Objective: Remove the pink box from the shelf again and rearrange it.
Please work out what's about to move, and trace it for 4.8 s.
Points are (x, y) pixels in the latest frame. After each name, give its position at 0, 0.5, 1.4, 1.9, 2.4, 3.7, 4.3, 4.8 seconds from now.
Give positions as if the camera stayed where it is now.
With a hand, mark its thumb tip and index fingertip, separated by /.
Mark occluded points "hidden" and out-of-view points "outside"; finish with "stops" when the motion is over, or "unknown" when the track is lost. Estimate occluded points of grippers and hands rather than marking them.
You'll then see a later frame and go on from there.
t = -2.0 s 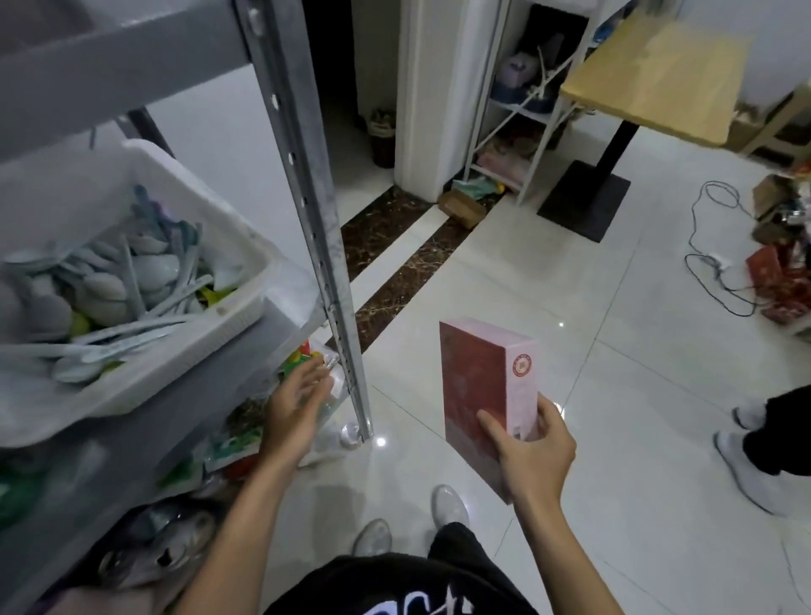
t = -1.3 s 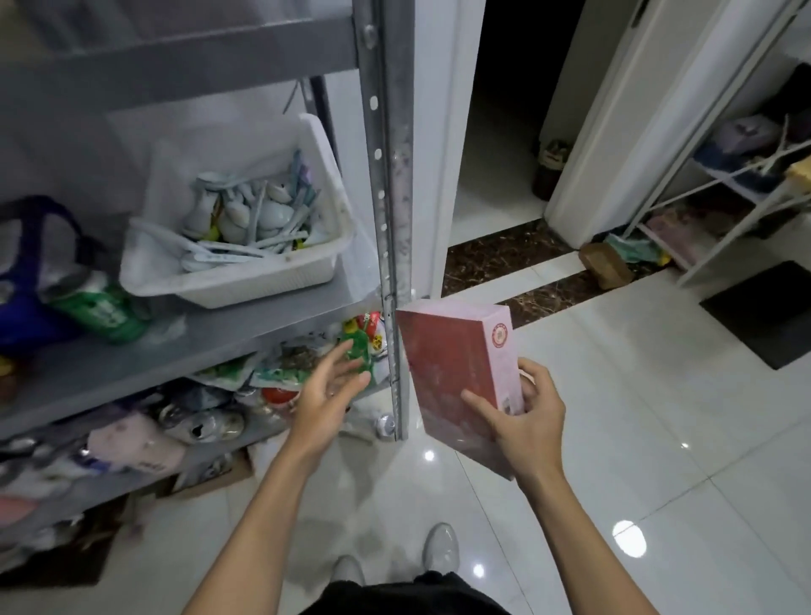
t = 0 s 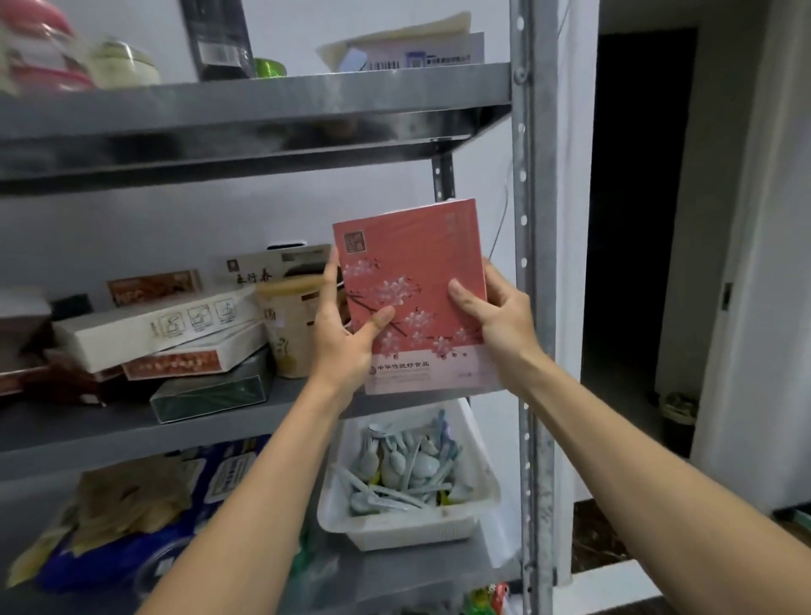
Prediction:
pink cherry blossom box: (416, 298) (413, 292) (400, 278) stops
left hand: (395, 302)/(333, 243) (398, 298)/(352, 253) (395, 302)/(357, 259) (395, 296)/(356, 256) (395, 295)/(355, 256) (394, 294)/(354, 256) (391, 297)/(361, 271) (364, 296)/(337, 269)
right hand: (450, 281)/(456, 257) (423, 305)/(452, 255) (410, 302)/(437, 287) (409, 297)/(433, 282) (416, 297)/(432, 280) (414, 297)/(432, 279) (422, 288)/(443, 270) (403, 280)/(428, 257)

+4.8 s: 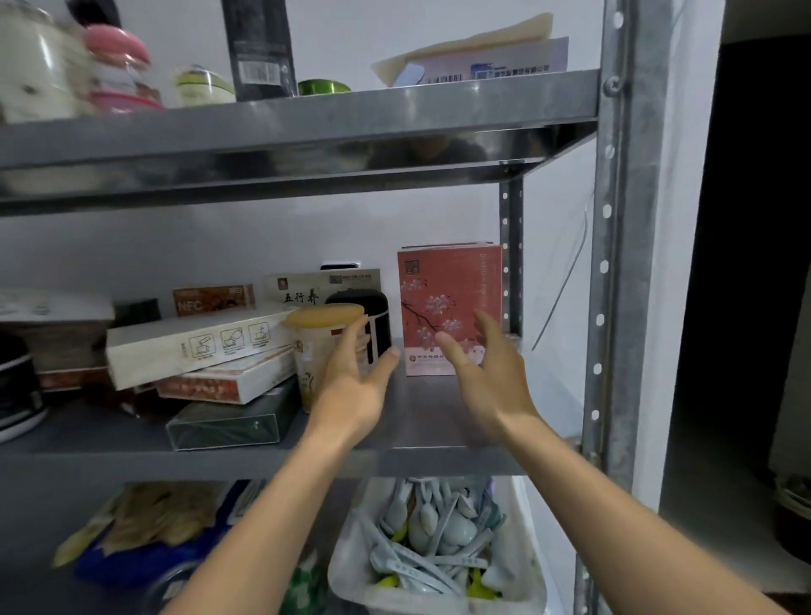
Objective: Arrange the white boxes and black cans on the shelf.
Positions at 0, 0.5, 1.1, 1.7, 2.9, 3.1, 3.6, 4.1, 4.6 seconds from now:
white box with calligraphy: (203, 342) (203, 342) (200, 346) (187, 309) (159, 315) (158, 309) (133, 315) (89, 321) (88, 320)
orange and white flat box: (228, 378) (228, 378) (228, 378) (228, 378) (228, 378) (228, 378) (228, 378) (193, 382) (196, 386)
left hand: (394, 341)/(369, 306) (256, 335)/(234, 295) (145, 400)/(137, 332) (90, 326)/(79, 287) (36, 295)/(24, 268) (36, 285)/(20, 253) (1, 283)/outside outside outside
right hand: (441, 328)/(476, 300) (322, 319)/(359, 286) (163, 332)/(201, 298) (165, 328)/(206, 273) (163, 291)/(217, 251) (167, 285)/(220, 247) (152, 291)/(209, 255) (153, 412)/(197, 353) (118, 392)/(186, 351)

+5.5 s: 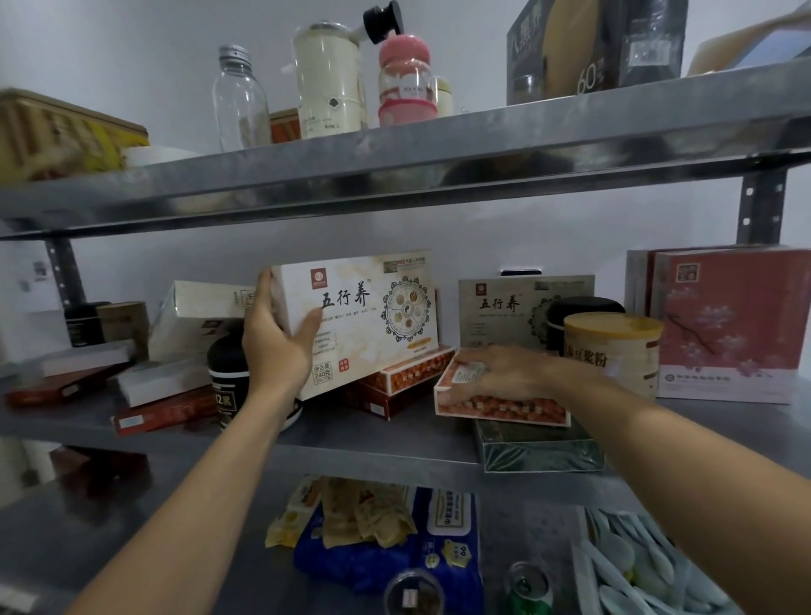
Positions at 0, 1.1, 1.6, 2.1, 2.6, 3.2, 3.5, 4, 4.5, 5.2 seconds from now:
yellow-lidded can: (612, 355) (612, 355) (612, 355) (607, 372) (681, 381) (806, 386) outside outside outside outside
orange and white flat box: (503, 394) (502, 395) (500, 391) (502, 384) (552, 387) (653, 394) (672, 395) (679, 395) (674, 407) (674, 407)
dark green box: (539, 448) (539, 448) (539, 448) (550, 450) (599, 456) (717, 472) (735, 474) (740, 474) (713, 477) (713, 477)
black can with white bands: (577, 313) (577, 313) (577, 313) (577, 313) (577, 313) (577, 313) (577, 313) (577, 313) (577, 313) (581, 340)
left hand: (318, 306)/(261, 266) (384, 350)/(358, 303) (482, 368)/(458, 347) (496, 384)/(477, 363) (542, 391)/(527, 369) (652, 399)/(626, 380) (674, 399)/(642, 380) (684, 399)/(651, 379) (645, 368)/(624, 359) (537, 347)/(515, 320)
right hand: (437, 392)/(453, 353) (444, 387)/(458, 358) (498, 352)/(524, 297) (566, 352)/(626, 307) (632, 355)/(694, 315) (740, 352)/outside (756, 350)/outside (760, 351)/outside (765, 319)/outside (553, 311)/(590, 287)

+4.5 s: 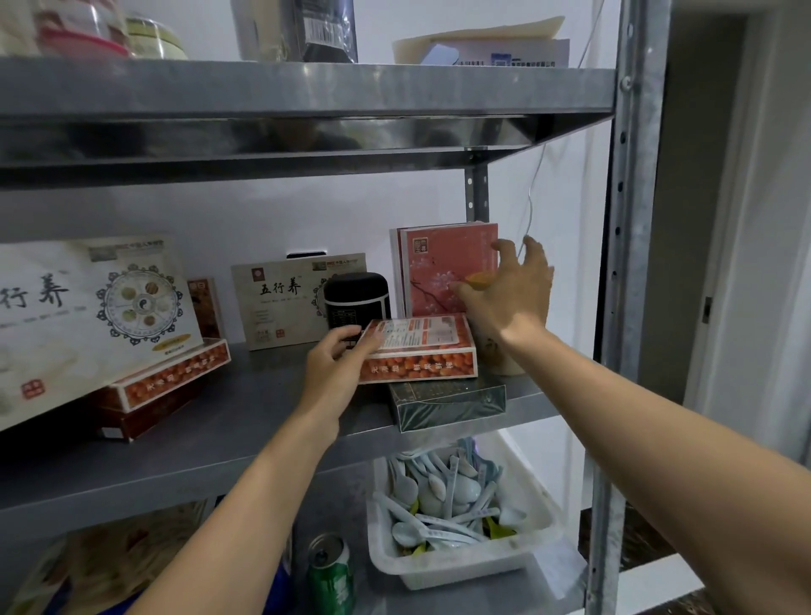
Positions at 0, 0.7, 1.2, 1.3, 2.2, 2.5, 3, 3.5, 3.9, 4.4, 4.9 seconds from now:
white box with calligraphy: (82, 327) (82, 327) (82, 327) (82, 327) (82, 327) (82, 327) (82, 327) (82, 327) (82, 327) (56, 326) (86, 313)
black can with white bands: (357, 304) (348, 313) (343, 306) (333, 285) (391, 285) (405, 284) (405, 285) (413, 280) stops
left hand: (380, 330)/(369, 324) (304, 326)/(284, 302) (288, 324)/(277, 309) (286, 325)/(278, 310) (316, 374)/(314, 365) (317, 372)/(314, 366) (306, 368)/(304, 356) (231, 335)/(226, 321) (115, 335)/(97, 315) (2, 363)/outside (20, 347)/outside
right hand: (457, 277)/(497, 240) (319, 289)/(354, 263) (307, 297)/(346, 265) (300, 274)/(340, 243) (349, 260)/(404, 222) (368, 260)/(421, 222) (363, 262)/(421, 222) (262, 282)/(277, 226) (161, 307)/(190, 244) (106, 307)/(185, 263) (116, 297)/(185, 263)

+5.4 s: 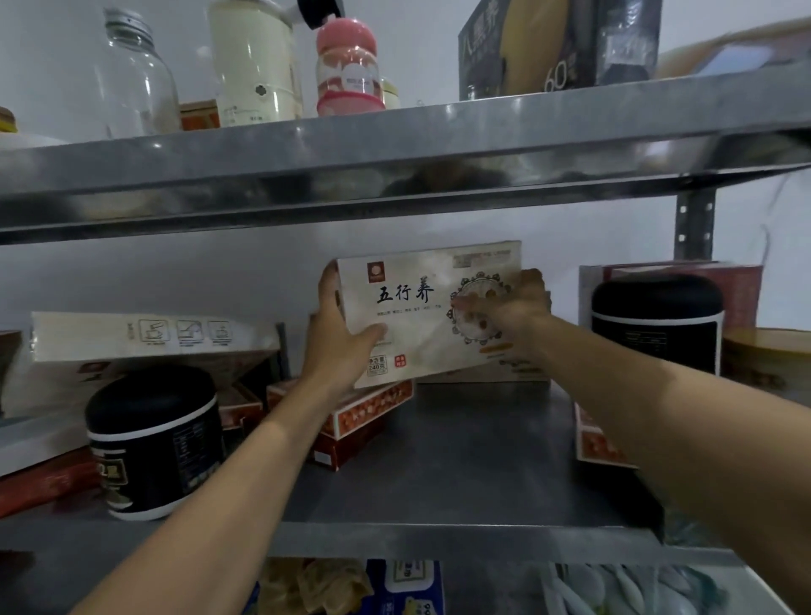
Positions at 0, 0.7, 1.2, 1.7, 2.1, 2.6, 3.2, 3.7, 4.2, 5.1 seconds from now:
white box with calligraphy: (433, 311) (485, 319) (479, 336) (469, 348) (479, 346) (481, 344) (478, 342) (477, 342) (454, 342) (454, 342)
left hand: (382, 327)/(338, 258) (443, 316)/(410, 269) (435, 330)/(407, 290) (425, 337)/(401, 304) (424, 336)/(415, 302) (421, 332)/(417, 303) (419, 332)/(415, 304) (417, 322)/(407, 296) (347, 309)/(336, 281) (195, 297)/(182, 273)
right hand: (455, 302)/(502, 282) (491, 291)/(577, 284) (495, 314)/(565, 306) (485, 301)/(529, 312) (523, 289)/(555, 307) (524, 288)/(556, 304) (522, 289)/(552, 305) (515, 293)/(560, 291) (416, 323)/(438, 280) (243, 363)/(250, 297)

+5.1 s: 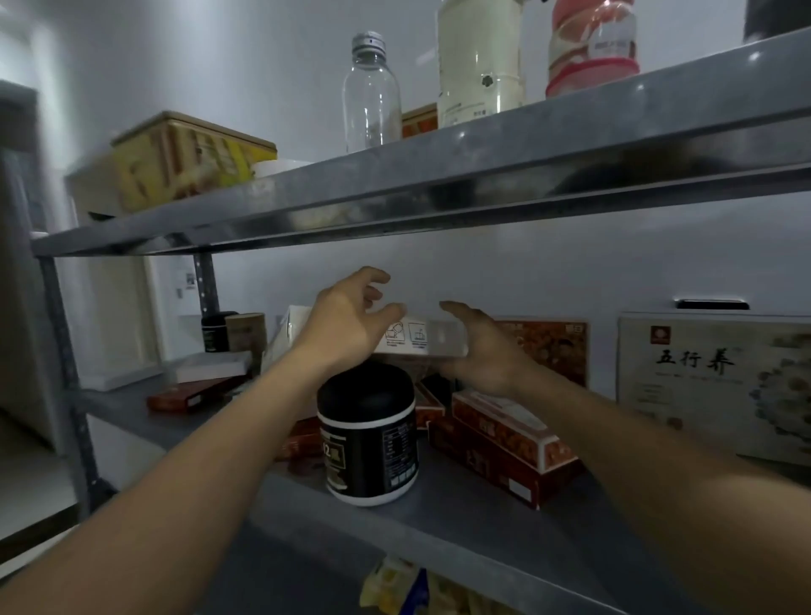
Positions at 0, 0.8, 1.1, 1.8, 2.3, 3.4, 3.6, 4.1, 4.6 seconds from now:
white box with calligraphy: (380, 340) (371, 332) (395, 315) (575, 331) (598, 348) (730, 355) (733, 355) (670, 359) (702, 367)
left hand: (403, 300)/(391, 275) (324, 357)/(335, 298) (328, 320)/(355, 269) (512, 296)/(542, 257) (528, 313)/(507, 258) (637, 321)/(607, 285) (651, 329)/(611, 290) (590, 329)/(557, 288) (619, 339)/(588, 297)
right hand: (435, 368)/(442, 301) (425, 329)/(411, 302) (440, 302)/(435, 273) (651, 291)/(665, 247) (665, 331)/(748, 272) outside outside (761, 325)/outside (794, 331)/outside

